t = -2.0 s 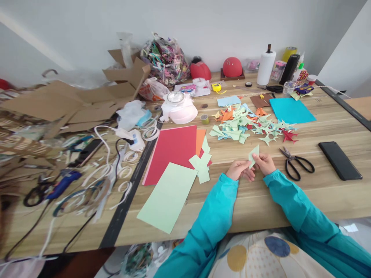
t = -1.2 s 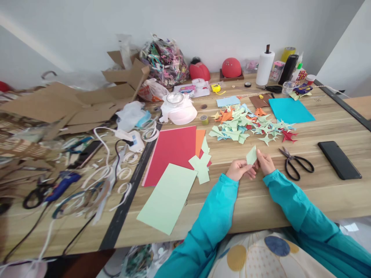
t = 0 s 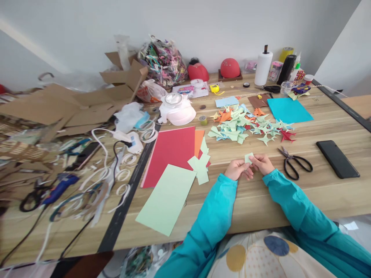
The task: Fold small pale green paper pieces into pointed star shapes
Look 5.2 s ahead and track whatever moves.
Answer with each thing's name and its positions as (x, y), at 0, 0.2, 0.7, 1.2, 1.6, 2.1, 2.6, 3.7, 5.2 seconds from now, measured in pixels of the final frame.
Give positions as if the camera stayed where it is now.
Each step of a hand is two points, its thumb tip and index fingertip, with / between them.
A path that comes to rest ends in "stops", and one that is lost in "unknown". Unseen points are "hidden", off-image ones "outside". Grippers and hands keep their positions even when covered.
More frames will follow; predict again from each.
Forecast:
small pale green folded paper: (249, 158) (250, 158) (252, 165) (251, 171) (252, 172) (250, 166) (253, 168) (253, 170) (252, 157)
left hand: (252, 164)/(253, 167) (252, 165)/(253, 169) (255, 170)/(254, 173) (253, 167)/(253, 173) (253, 169)/(254, 176) (246, 162)/(246, 167) (250, 163)/(249, 168) (249, 165)/(242, 169) (248, 161)/(246, 169)

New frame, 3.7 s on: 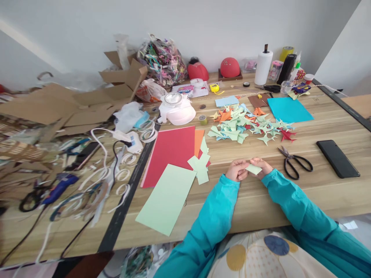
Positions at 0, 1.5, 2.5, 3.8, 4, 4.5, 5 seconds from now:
small pale green folded paper: (253, 169) (252, 156) (247, 161) (246, 160) (247, 159) (247, 161) (249, 158)
left hand: (249, 164)/(242, 169) (248, 160)/(246, 169) (244, 156)/(246, 152) (245, 158)/(245, 155) (245, 159)/(244, 155) (247, 157)/(245, 159) (248, 161)/(246, 155)
right hand: (251, 161)/(256, 167) (248, 159)/(257, 170) (250, 158)/(257, 170) (248, 159)/(253, 171) (249, 158)/(252, 168) (249, 158)/(249, 158) (251, 155)/(252, 151)

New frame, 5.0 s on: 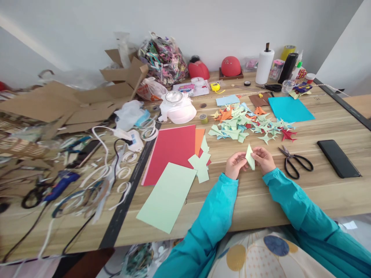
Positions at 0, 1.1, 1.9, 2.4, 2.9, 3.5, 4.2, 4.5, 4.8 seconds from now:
small pale green folded paper: (250, 158) (247, 158) (248, 158) (248, 158) (246, 163) (247, 164) (246, 165) (248, 158) (248, 159)
left hand: (248, 160)/(247, 154) (245, 157)/(242, 150) (250, 159)/(250, 160) (249, 160)/(246, 163) (247, 157)/(246, 159) (245, 156)/(246, 160) (242, 154)/(243, 155) (246, 156)/(245, 156) (246, 157)/(245, 155)
right hand: (252, 154)/(253, 151) (250, 156)/(250, 155) (249, 158)/(251, 160) (248, 158)/(251, 160) (245, 161)/(248, 164) (244, 164)/(249, 165) (244, 167)/(248, 166) (247, 159)/(251, 161) (250, 155)/(251, 160)

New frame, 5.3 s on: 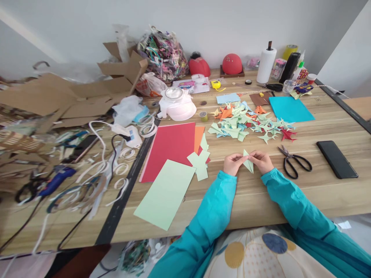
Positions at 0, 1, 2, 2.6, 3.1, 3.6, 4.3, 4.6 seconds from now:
small pale green folded paper: (248, 161) (246, 164) (246, 158) (242, 154) stops
left hand: (248, 158)/(245, 157) (241, 152)/(243, 158) (243, 154)/(242, 146) (242, 155)/(240, 151) stops

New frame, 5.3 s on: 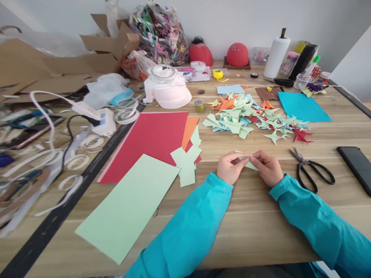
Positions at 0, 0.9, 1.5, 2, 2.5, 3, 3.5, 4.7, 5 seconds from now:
small pale green folded paper: (248, 161) (247, 156) (244, 154) (244, 155) (246, 158) (247, 161) stops
left hand: (251, 159)/(251, 156) (251, 160)/(249, 151) (242, 155)/(240, 144) (247, 160)/(244, 146) (249, 158)/(249, 153) (250, 159)/(250, 156) (253, 161)/(252, 157) (252, 159)/(248, 156) (252, 159)/(248, 155)
right hand: (251, 159)/(251, 162) (252, 156)/(250, 156) (256, 154)/(254, 151) (251, 159)/(248, 157) (251, 160)/(252, 158) (252, 160)/(253, 159) (254, 156)/(258, 158) (251, 156)/(255, 163) (252, 156)/(256, 163)

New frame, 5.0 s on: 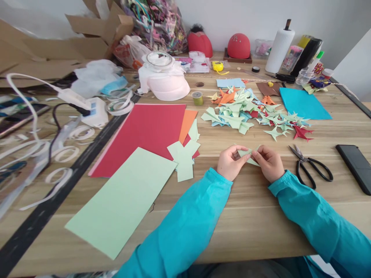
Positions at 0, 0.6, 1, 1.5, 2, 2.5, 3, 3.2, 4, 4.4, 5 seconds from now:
small pale green folded paper: (249, 157) (248, 156) (248, 157) (249, 156) (248, 155) (248, 156) (248, 156) (248, 157) (249, 155) (248, 151) (256, 151)
left hand: (253, 155)/(248, 151) (252, 155)/(248, 151) (252, 157)/(248, 152) (251, 158)/(249, 149) (251, 156)/(247, 150) (252, 157)/(248, 150) (253, 155)/(247, 150) (253, 156)/(248, 150) (253, 155)/(249, 146) (247, 150)/(244, 143) (250, 153)/(253, 146)
right hand: (252, 152)/(256, 159) (252, 151)/(256, 160) (252, 152)/(257, 161) (253, 150)/(257, 159) (251, 154)/(256, 161) (251, 155)/(255, 160) (251, 155)/(254, 162) (252, 156)/(253, 162) (253, 152)/(256, 160) (263, 146)/(254, 155) (257, 148)/(256, 152)

